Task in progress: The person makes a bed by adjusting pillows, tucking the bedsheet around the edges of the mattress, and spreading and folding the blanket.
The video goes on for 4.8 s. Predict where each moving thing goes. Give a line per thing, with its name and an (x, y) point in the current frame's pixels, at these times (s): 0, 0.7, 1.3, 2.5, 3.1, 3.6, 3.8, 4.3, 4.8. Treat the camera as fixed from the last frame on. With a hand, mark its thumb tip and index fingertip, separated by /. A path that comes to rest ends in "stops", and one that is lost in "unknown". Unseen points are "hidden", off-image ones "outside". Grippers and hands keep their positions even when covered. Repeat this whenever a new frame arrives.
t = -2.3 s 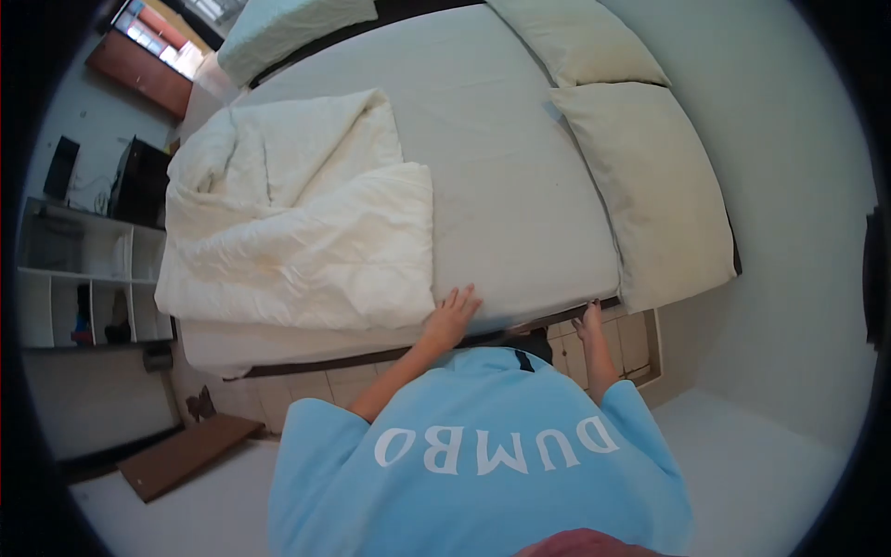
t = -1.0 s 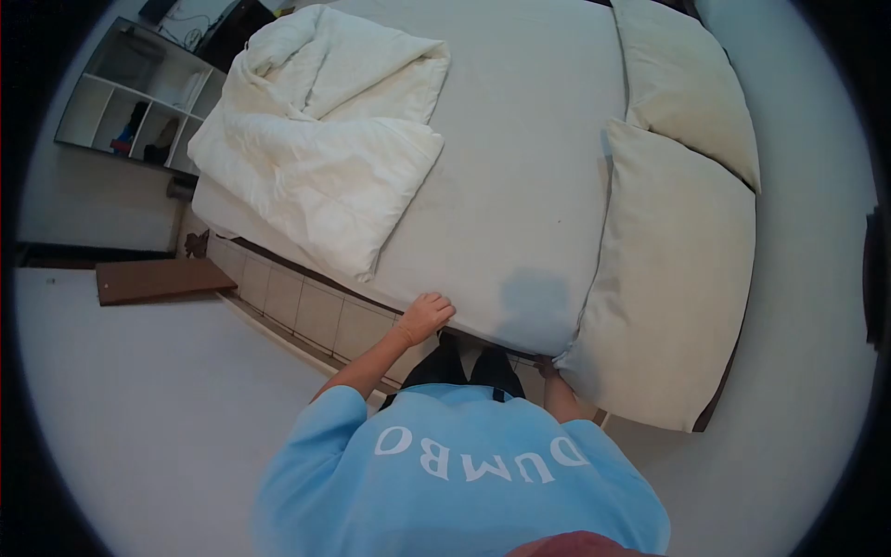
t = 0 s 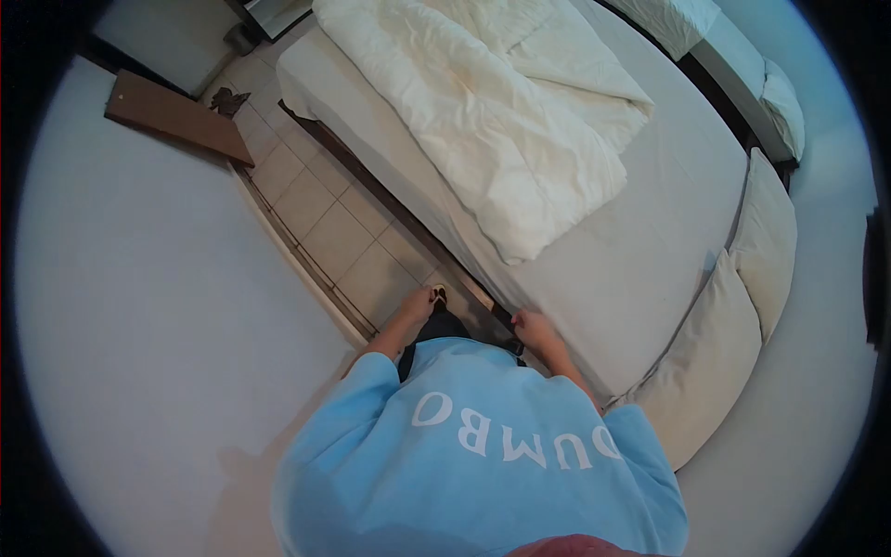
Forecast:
light gray bedsheet: (640, 230) (503, 115) (503, 115) (595, 115) (568, 69) (518, 28) (519, 5) outside outside
left hand: (429, 306)/(431, 299) (396, 303)/(398, 294) (424, 299)/(425, 288) (395, 171)/(394, 169) (393, 159)/(410, 143) (369, 170)/(393, 162) (360, 163)/(374, 140) (348, 98)/(356, 81) (283, 86)/(274, 76)
right hand: (518, 327)/(515, 321) (449, 342)/(459, 252) (503, 427)/(491, 387) (426, 201)/(427, 201) (425, 197)/(422, 170) (419, 211)/(417, 173) (418, 212)/(420, 172) (363, 129)/(362, 100) (353, 134)/(360, 103)

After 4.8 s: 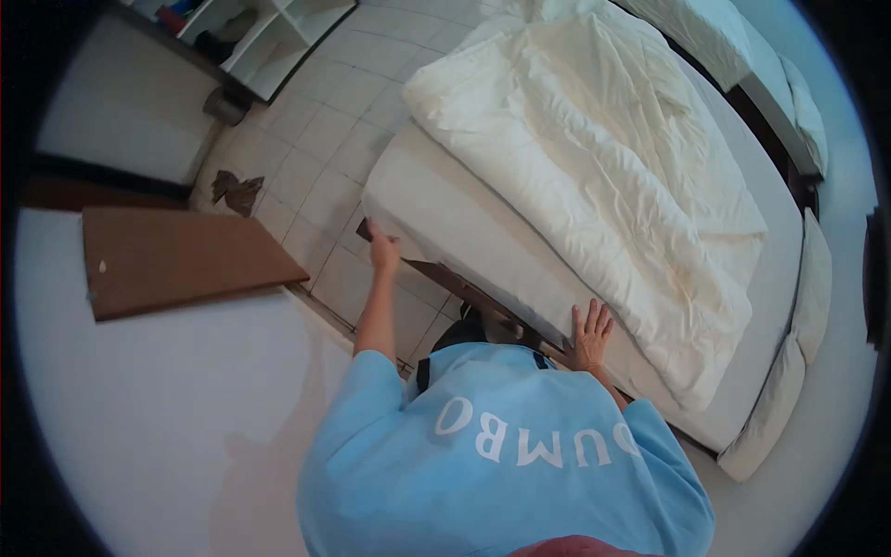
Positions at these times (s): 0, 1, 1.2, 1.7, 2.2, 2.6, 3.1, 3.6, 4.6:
light gray bedsheet: (773, 285) (548, 262) (560, 273) (677, 375) (752, 411) (744, 388) (753, 379) (762, 382) (758, 368)
left hand: (396, 241)/(371, 222) (388, 219)/(378, 214) (383, 224)/(375, 226) (591, 359)/(603, 358) (626, 378)/(649, 369) (610, 418)/(619, 422) (644, 399)/(641, 397) (650, 386)/(654, 385) (653, 379)/(657, 376)
right hand: (569, 343)/(575, 308) (541, 365)/(560, 346) (559, 364)/(583, 351) (624, 385)/(629, 394) (647, 401)/(635, 394) (656, 416)/(645, 408) (659, 413)/(657, 399) (683, 412)/(683, 401) (681, 417)/(678, 406)

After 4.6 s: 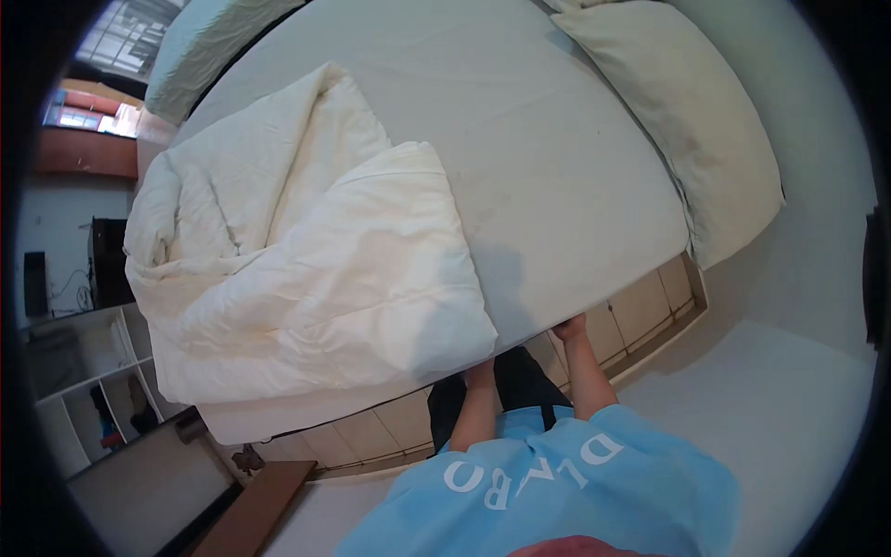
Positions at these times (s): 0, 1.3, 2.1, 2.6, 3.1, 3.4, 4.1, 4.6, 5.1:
light gray bedsheet: (508, 167) (288, 186) (247, 430) (229, 425) (230, 413) (237, 401) (232, 399) (230, 388) (226, 394)
left hand: (452, 335)/(464, 318) (297, 405)/(279, 416) (287, 430)/(267, 434) (282, 447)/(273, 446) (257, 439)/(248, 437) (261, 438)/(257, 436) (265, 441)/(266, 440) (259, 441)/(263, 438) (256, 440)/(260, 439)
right hand: (574, 291)/(556, 285) (378, 410)/(336, 403) (286, 433)/(257, 429) (262, 444)/(239, 448) (234, 444)/(229, 447) (250, 442)/(247, 439) (242, 438)/(243, 435) (256, 425)/(257, 417) (257, 431)/(258, 421)

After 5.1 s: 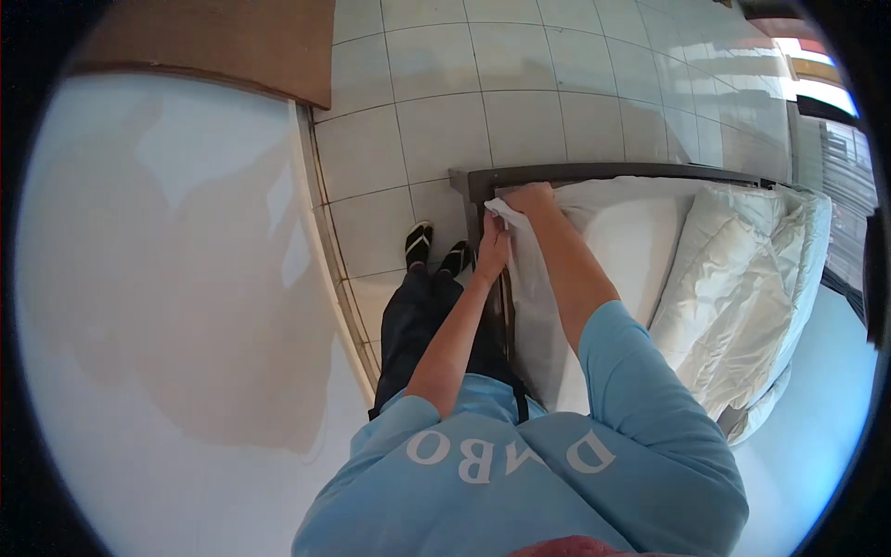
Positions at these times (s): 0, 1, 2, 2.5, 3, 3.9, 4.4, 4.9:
white quilted blanket: (731, 292) (731, 292) (731, 292) (731, 292) (731, 292) (731, 292) (717, 372) (717, 371)
light gray bedsheet: (620, 258) (615, 254) (616, 260) (608, 261) (625, 310) (601, 474) stops
left hand: (509, 225)/(494, 202) (509, 208)/(513, 205) (530, 203)/(522, 193) (543, 183)/(543, 185) (569, 196)/(566, 204) (658, 286)/(680, 263) (668, 274)/(683, 250) (672, 272)/(683, 247)
right hand: (505, 189)/(515, 187) (514, 197)/(520, 184) (519, 187)/(527, 181) (533, 148)/(531, 140) (603, 231)/(631, 210) (631, 377)/(655, 366) (724, 391)/(740, 403) (700, 380)/(709, 380)

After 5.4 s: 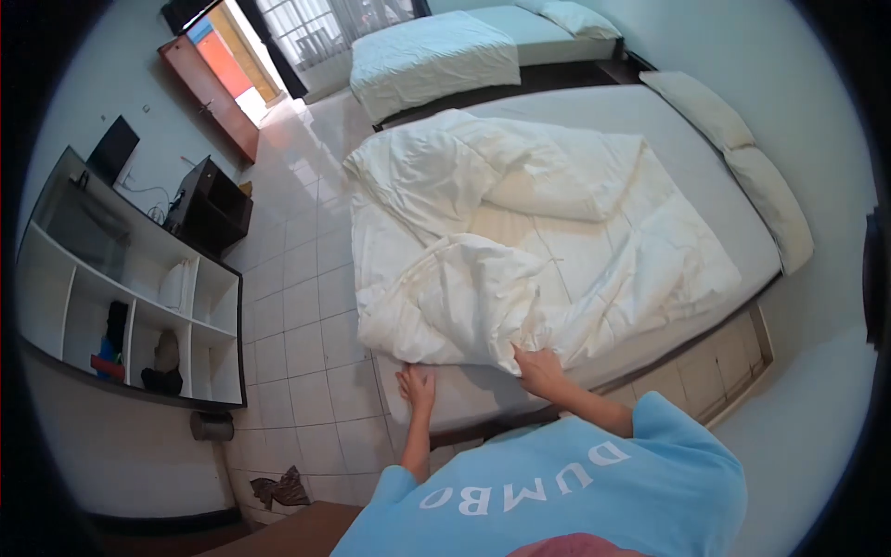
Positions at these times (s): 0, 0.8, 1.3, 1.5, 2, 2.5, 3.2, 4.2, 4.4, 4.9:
white quilted blanket: (522, 244) (510, 303) (522, 302) (527, 284) (564, 280) (563, 276) (589, 252) stops
light gray bedsheet: (689, 188) (689, 188) (689, 188) (689, 188) (689, 188) (689, 188) (689, 188) (683, 206) (677, 200) (670, 205)
left hand: (438, 376)/(413, 364) (439, 474)/(435, 466) (404, 425)/(401, 417) (498, 390)/(498, 377) (582, 374)/(575, 346) (583, 371)/(579, 346) (730, 302)/(734, 290) (737, 295)/(733, 297) stops
right hand: (524, 375)/(513, 344) (530, 467)/(519, 454) (595, 378)/(598, 366) (610, 355)/(616, 344) (665, 430)/(664, 432) (681, 367)/(678, 361) (735, 294)/(732, 304) (734, 297)/(733, 303) (743, 286)/(740, 296) (745, 289)/(742, 297)

